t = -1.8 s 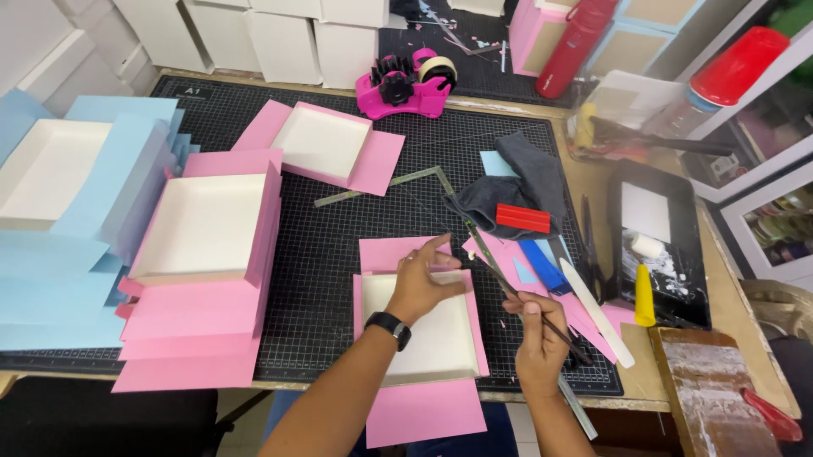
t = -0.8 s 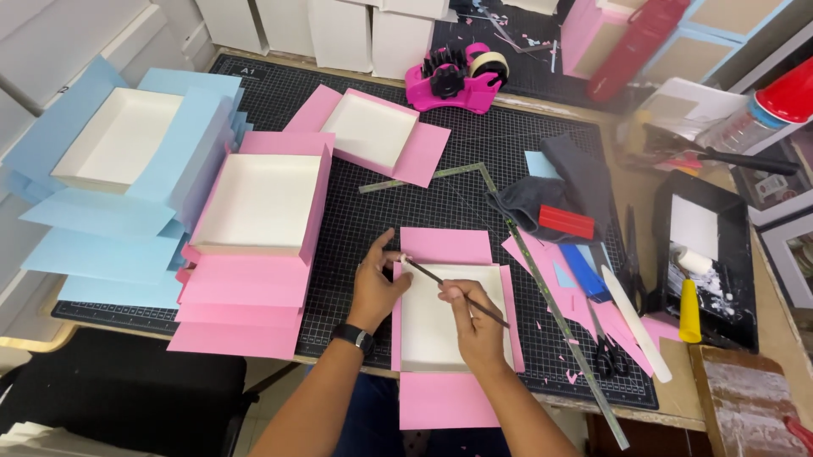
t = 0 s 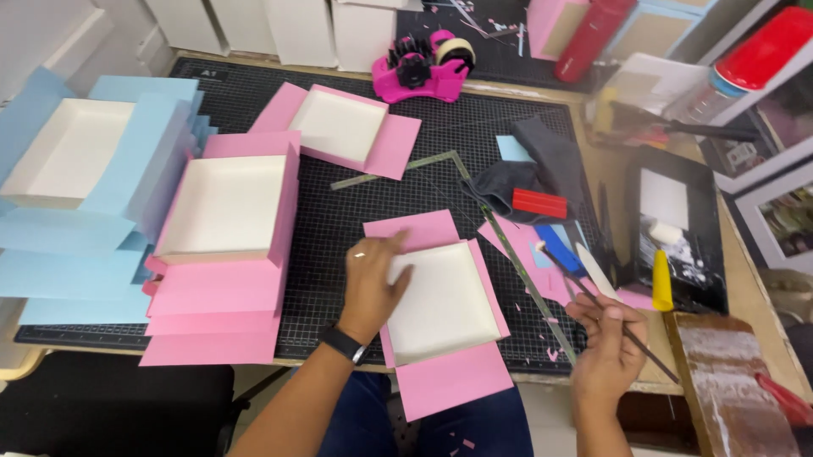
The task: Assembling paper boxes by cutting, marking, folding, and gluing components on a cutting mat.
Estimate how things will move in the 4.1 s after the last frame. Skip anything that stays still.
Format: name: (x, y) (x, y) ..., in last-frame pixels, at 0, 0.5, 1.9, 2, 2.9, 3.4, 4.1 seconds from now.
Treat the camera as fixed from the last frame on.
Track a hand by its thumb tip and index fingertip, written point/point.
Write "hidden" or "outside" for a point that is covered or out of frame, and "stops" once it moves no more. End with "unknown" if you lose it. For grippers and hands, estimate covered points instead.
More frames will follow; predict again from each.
pink paper-covered box with white interior: (438, 305) (428, 315) (447, 310) (446, 309) (458, 305) stops
thin brown glue brush: (607, 312) (624, 340) (457, 278) (463, 279) (555, 309) (544, 296) (555, 293)
left hand: (410, 268)/(410, 236) (449, 255)/(492, 228) (410, 263)/(389, 210) (409, 264)/(389, 210) (509, 281)/(493, 216) stops
right hand: (612, 312)/(605, 309) (638, 341)/(626, 332) (457, 275)/(447, 272) (460, 274)/(452, 272) (560, 309)/(553, 300) (551, 295)/(541, 289) (558, 290)/(549, 285)

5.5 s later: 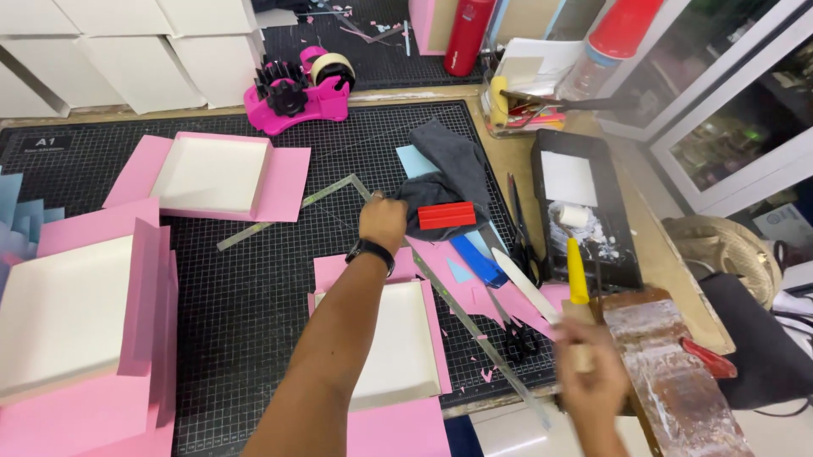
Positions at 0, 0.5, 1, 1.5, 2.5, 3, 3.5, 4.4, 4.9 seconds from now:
pink paper-covered box with white interior: (379, 345) (379, 345) (379, 345) (351, 330) (346, 328) (349, 333) (344, 319) (346, 310) (348, 361)
red plastic squeegee: (446, 215) (446, 215) (438, 213) (475, 245) (434, 345) (439, 351) (392, 409) (380, 378) (455, 339)
left hand: (395, 211)/(400, 216) (401, 213)/(403, 211) (409, 253)/(410, 214) (419, 363)/(420, 353) (420, 339)/(417, 338) (396, 368)/(389, 352) (368, 405)/(376, 370) (357, 364)/(381, 358) (365, 345)/(367, 314)
right hand: (557, 336)/(556, 327) (477, 271)/(476, 263) (438, 225)/(438, 199) (475, 248)/(482, 237) (436, 353)/(441, 324) (434, 360)/(441, 327) (390, 418)/(395, 379) (384, 388)/(382, 357) (448, 348)/(461, 316)

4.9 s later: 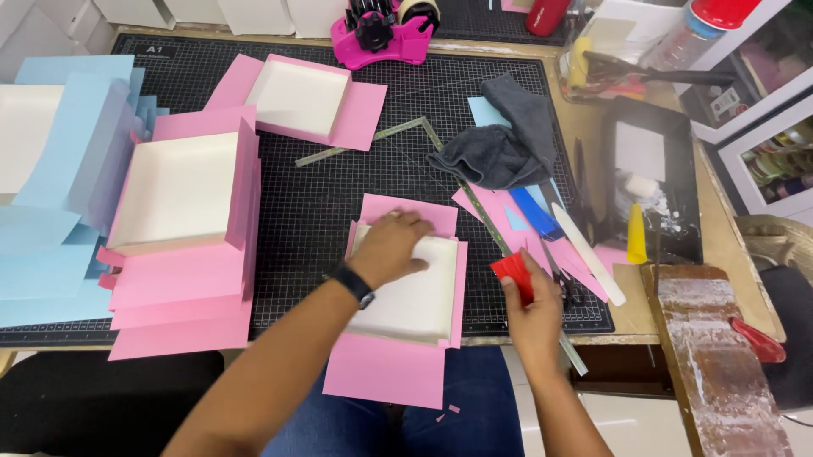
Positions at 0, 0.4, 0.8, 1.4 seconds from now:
pink paper-covered box with white interior: (403, 287) (394, 288) (376, 272) (374, 271)
red plastic squeegee: (513, 274) (512, 268) (484, 284) (463, 274)
left hand: (423, 272)/(428, 245) (456, 262)/(461, 263) (440, 289)/(451, 288) (416, 267)/(430, 238)
right hand: (505, 281)/(523, 253) (504, 276)/(516, 247) (478, 292)/(476, 266) (460, 280)/(454, 259)

